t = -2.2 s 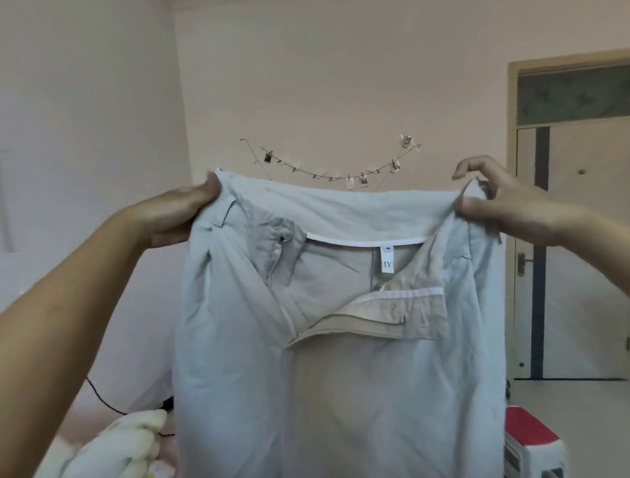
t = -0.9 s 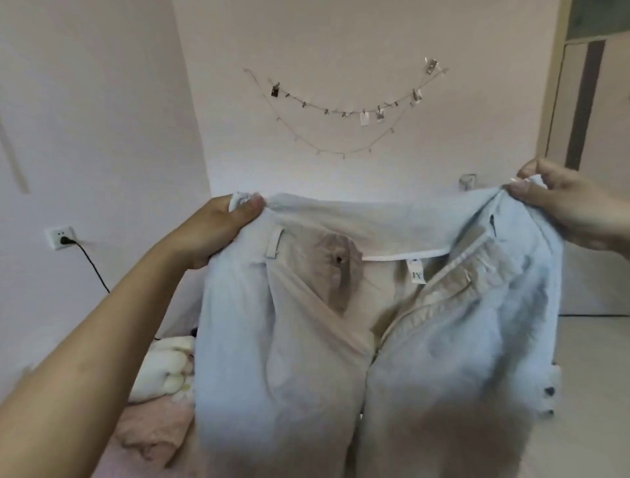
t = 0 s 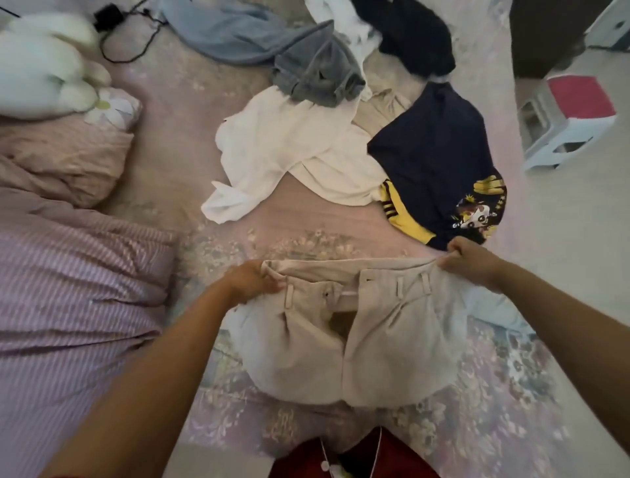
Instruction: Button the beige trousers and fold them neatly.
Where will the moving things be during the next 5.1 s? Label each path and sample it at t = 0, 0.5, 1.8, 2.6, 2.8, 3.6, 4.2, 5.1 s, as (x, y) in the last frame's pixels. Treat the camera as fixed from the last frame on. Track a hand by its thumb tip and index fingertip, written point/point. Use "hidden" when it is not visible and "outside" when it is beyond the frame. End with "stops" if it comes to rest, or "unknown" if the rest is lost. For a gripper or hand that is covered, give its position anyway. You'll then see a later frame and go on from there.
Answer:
beige trousers: (349, 345) (341, 317) (347, 317) stops
left hand: (281, 286)/(277, 281) (321, 282)/(314, 261) (326, 244)/(324, 228) (337, 317)/(342, 314) (337, 316)/(343, 313) (339, 306)/(338, 320) (338, 311)/(341, 313) (342, 307)/(344, 313)
right hand: (440, 263)/(448, 258) (349, 273)/(360, 253) (361, 293)/(369, 293) (358, 308)/(355, 304) (355, 310)/(353, 307) (354, 307)/(352, 301) (361, 298)/(357, 299) (361, 308)/(355, 304)

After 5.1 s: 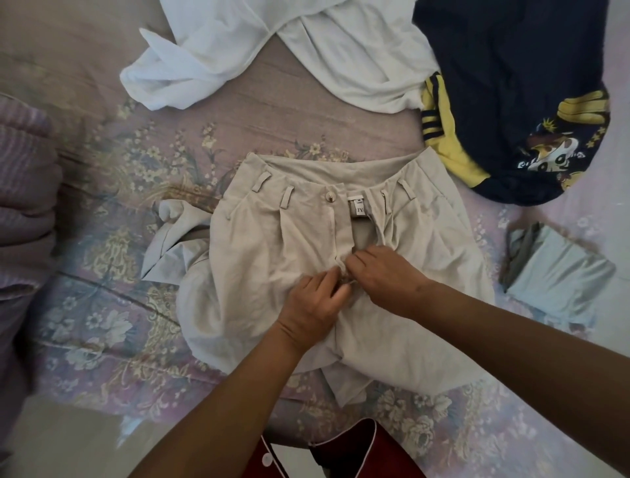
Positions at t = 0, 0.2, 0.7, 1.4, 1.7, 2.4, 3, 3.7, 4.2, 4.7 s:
left hand: (342, 276)/(342, 283) (339, 278)/(346, 276) (345, 269)/(345, 284) (350, 278)/(343, 299) (331, 261)/(335, 263) (355, 269)/(346, 272) (344, 266)/(336, 263) (329, 302)/(336, 307) (333, 323)/(333, 324) (348, 310)/(333, 319)
right hand: (368, 274)/(359, 268) (356, 278)/(359, 275) (358, 272)/(361, 270) (343, 276)/(334, 268) (374, 281)/(366, 276) (349, 285)/(344, 294) (349, 294)/(345, 302) (341, 299)/(339, 298) (342, 300)/(345, 302) (348, 252)/(345, 256)

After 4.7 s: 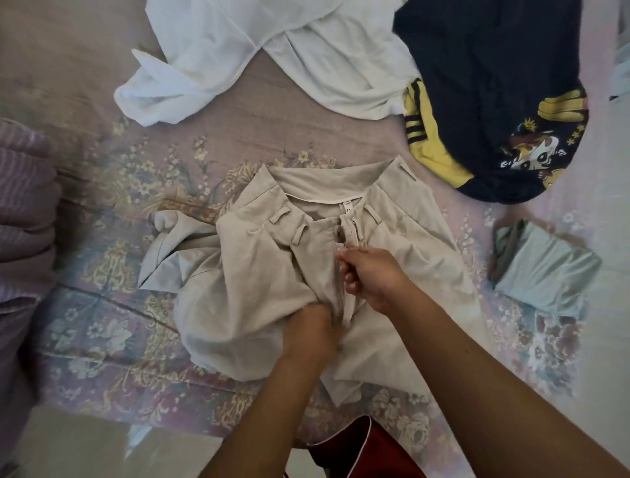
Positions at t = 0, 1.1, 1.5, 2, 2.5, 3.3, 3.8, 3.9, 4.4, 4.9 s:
beige trousers: (333, 286) (334, 286) (339, 288) (345, 293) (343, 289) (346, 293) (347, 292) (347, 295) (333, 287) (341, 286)
left hand: (340, 311)/(325, 320) (335, 223)/(335, 229) (333, 229)/(329, 230) (348, 234)/(349, 237) (349, 234)/(351, 239) (354, 233)/(356, 248) (341, 238)/(342, 247) (341, 238)/(340, 246) (321, 232)/(327, 214) (291, 212)/(296, 188)
right hand: (337, 255)/(334, 259) (363, 221)/(366, 225) (354, 241)/(349, 237) (362, 248)/(356, 242) (375, 238)/(360, 238) (363, 248)/(361, 249) (354, 249)/(348, 251) (352, 247)/(348, 248) (358, 245)/(359, 253) (390, 193)/(383, 165)

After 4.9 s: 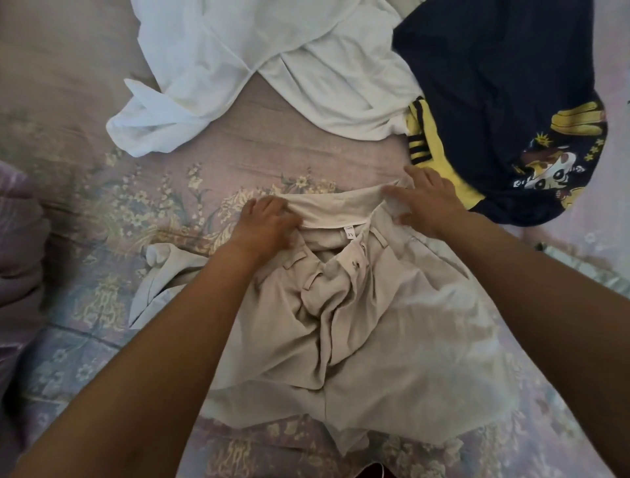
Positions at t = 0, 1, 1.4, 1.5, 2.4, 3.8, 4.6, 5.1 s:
beige trousers: (345, 320) (335, 250) (332, 264) (334, 260) (369, 437) outside (325, 115) (310, 159)
left hand: (289, 242)/(294, 215) (225, 102)/(232, 94) (237, 156)/(243, 149) (223, 156)/(234, 152) unknown
right hand: (394, 218)/(386, 188) (527, 93)/(497, 106) (395, 144)/(360, 122) (398, 139)/(369, 108) unknown

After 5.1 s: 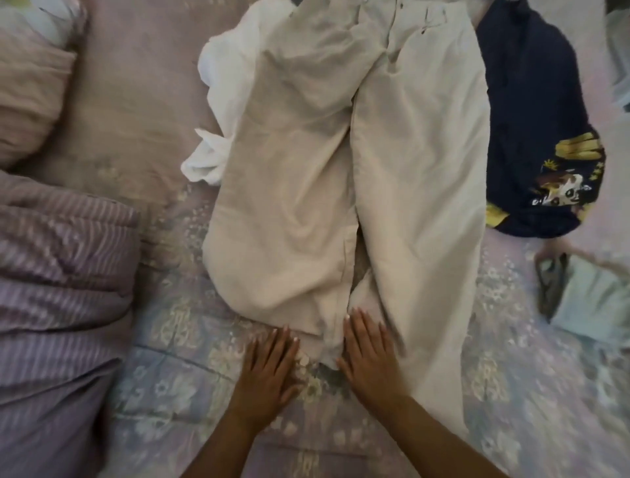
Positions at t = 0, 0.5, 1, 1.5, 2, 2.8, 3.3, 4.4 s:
beige trousers: (359, 187) (341, 199) (339, 238) (344, 261) (347, 254) (342, 259) (328, 314) (339, 225)
left hand: (303, 387)/(301, 339) (300, 319)/(296, 297) (259, 420)/(271, 419) (237, 429)/(245, 418) (181, 444)/(203, 430) (156, 428)/(171, 394) outside (235, 265)/(228, 269)
right hand: (338, 352)/(353, 323) (330, 332)/(330, 324) (335, 403)/(332, 381) (363, 455)/(357, 435) (347, 468)/(343, 441) (341, 464)/(335, 428) outside (363, 285)/(370, 293)

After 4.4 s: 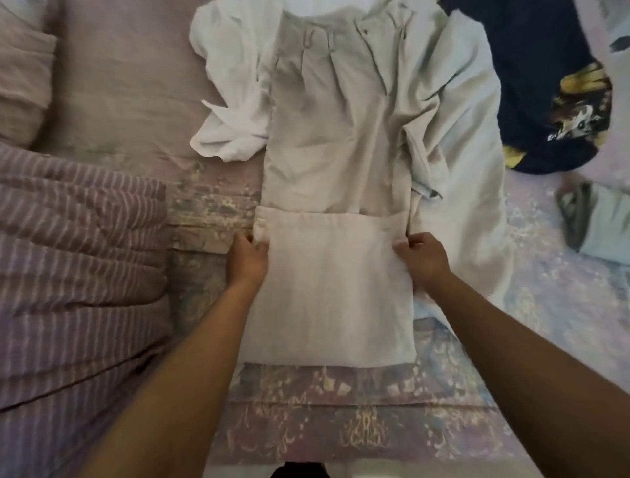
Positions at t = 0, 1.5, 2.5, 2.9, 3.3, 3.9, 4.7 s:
beige trousers: (364, 182) (372, 201) (472, 247) (491, 276) (479, 264) (425, 207) (400, 205)
left hand: (262, 238)/(254, 244) (389, 319)/(384, 306) outside outside outside (425, 277)/(418, 267) (396, 256)/(381, 252)
right hand: (396, 239)/(401, 248) (468, 338)/(503, 338) outside/(621, 461) outside outside (544, 255)/(535, 234) (514, 215)/(515, 216)

